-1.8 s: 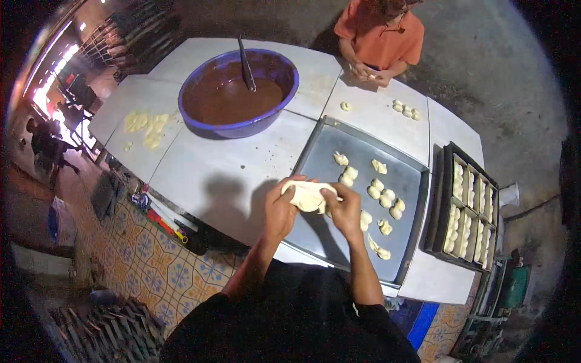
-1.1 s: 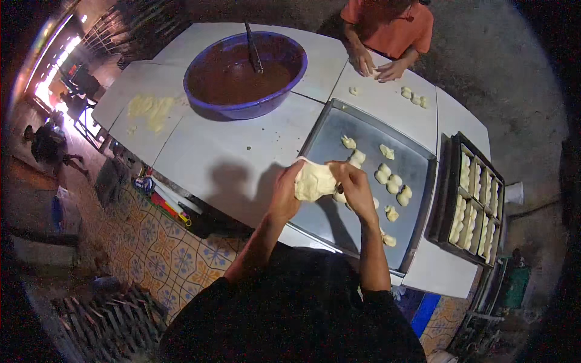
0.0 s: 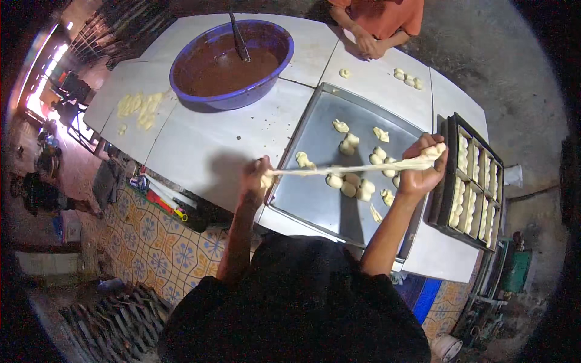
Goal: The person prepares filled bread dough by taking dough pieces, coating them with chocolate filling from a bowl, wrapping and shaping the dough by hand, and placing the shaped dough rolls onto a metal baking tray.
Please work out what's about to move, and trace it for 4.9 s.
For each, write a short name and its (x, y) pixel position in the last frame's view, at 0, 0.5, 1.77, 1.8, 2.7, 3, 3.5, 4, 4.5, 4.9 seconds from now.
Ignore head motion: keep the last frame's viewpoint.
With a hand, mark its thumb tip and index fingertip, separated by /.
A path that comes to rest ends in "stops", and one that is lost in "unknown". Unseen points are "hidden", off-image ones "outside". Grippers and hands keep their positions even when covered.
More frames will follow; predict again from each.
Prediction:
large stretchy dough piece: (399, 164) (314, 139) stops
small pale dough piece: (377, 214) (377, 214) (377, 214) (377, 214) (376, 212) (374, 216) (308, 186) (278, 179) (323, 168) (307, 162)
ragged dough piece: (340, 126) (340, 126) (340, 126) (340, 126) (340, 126) (340, 126) (343, 174) (343, 221) hidden hidden
round dough lump: (267, 180) (270, 168) (270, 176) (270, 174) hidden hidden hidden (303, 199) stops
left hand: (265, 161)/(270, 168) (245, 153)/(271, 153) (267, 163)/(274, 168) (277, 167)/(283, 166) (310, 194)/(311, 184) (314, 201)/(315, 177) (302, 170)/(310, 170) (278, 158)/(293, 165) (303, 154)/(319, 148) (310, 165)/(310, 161)
right hand: (447, 146)/(443, 140) (337, 124)/(335, 118) (343, 148)/(343, 151) (346, 137)/(347, 140) (376, 219)/(382, 208) (374, 218)/(376, 214) (324, 197)/(329, 176) (344, 221)/(341, 215) (321, 173)/(325, 157) (316, 150)/(312, 141)

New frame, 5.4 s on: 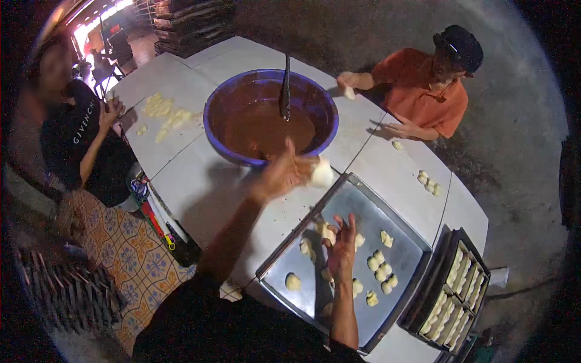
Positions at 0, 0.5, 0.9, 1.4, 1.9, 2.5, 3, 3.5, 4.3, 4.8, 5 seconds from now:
large stretchy dough piece: (325, 231) (325, 231) (325, 231) (325, 231) (325, 231) (327, 237) (311, 258) (300, 295) (263, 257) (277, 267) (285, 271)
small pale dough piece: (320, 173) (291, 153) (324, 231) (326, 274) (354, 223) (350, 226) stops
ragged dough piece: (371, 298) (371, 298) (371, 298) (371, 298) (371, 298) (371, 298) (371, 298) (371, 298) (371, 298) (361, 303) (362, 312)
left hand: (289, 139)/(319, 160) (290, 129)/(292, 152) (321, 241)/(326, 219) (328, 263)/(326, 261) (308, 246)/(309, 238) (298, 245)/(300, 239) (314, 254)/(321, 237) (308, 271)/(317, 288) (269, 248)/(274, 259) (279, 248)/(283, 267) (287, 248)/(301, 261)
right hand: (340, 247)/(351, 213) (327, 235)/(333, 217) (324, 240)/(328, 230) (329, 267)/(331, 261) (345, 232)/(348, 219) (330, 240)/(333, 232) (325, 268)/(336, 248) (302, 300)/(309, 287) (340, 303)/(339, 300) (375, 297)/(365, 298) (362, 315)/(375, 307)

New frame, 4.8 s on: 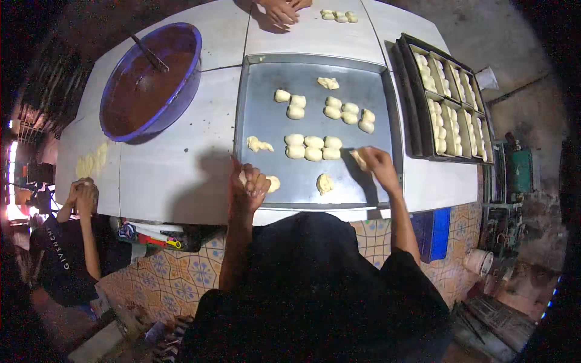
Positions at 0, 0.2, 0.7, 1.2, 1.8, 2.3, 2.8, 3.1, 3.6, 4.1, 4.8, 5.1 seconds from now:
large stretchy dough piece: (245, 180) (258, 179) (276, 157) (268, 145) (184, 98) (256, 124) (281, 150) (280, 159) (278, 106) (275, 111) (280, 110) (280, 110)
ragged dough piece: (360, 159) (369, 167) (365, 171) (365, 171) (365, 171) (365, 171) (365, 171) (365, 171) (365, 171) (365, 171) (359, 169) (334, 157)
left hand: (232, 163)/(247, 176) (241, 157)/(262, 158) (250, 147)/(261, 128) (261, 146)/(271, 139) (174, 65)/(188, 89) (228, 118)/(249, 116) (279, 148)/(278, 147) (280, 156)/(277, 152) (241, 152)/(241, 146) (249, 161)/(246, 155) (257, 164)/(257, 159) (307, 168)/(307, 154)
right hand: (367, 144)/(361, 152) (371, 170)/(379, 155) (288, 153)/(286, 142) (260, 151)/(254, 136) (282, 119)/(277, 102) (269, 127)/(265, 123) (282, 151)/(278, 140) (284, 148)/(283, 128) (292, 107)/(282, 90) (279, 112)/(274, 100) (356, 166)/(361, 152) (337, 157)/(338, 143)

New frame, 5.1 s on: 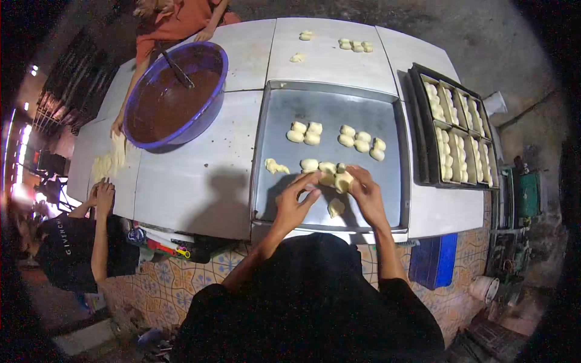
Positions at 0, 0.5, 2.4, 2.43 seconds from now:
ragged dough piece: (343, 181) (279, 175) (279, 187) (278, 186)
left hand: (318, 191)/(319, 178) (269, 167)/(285, 161) (281, 183)/(271, 170) (280, 185)/(266, 165)
right hand: (346, 183)/(347, 169) (274, 178)/(271, 159) (285, 176)/(283, 159) (283, 180)/(277, 166)

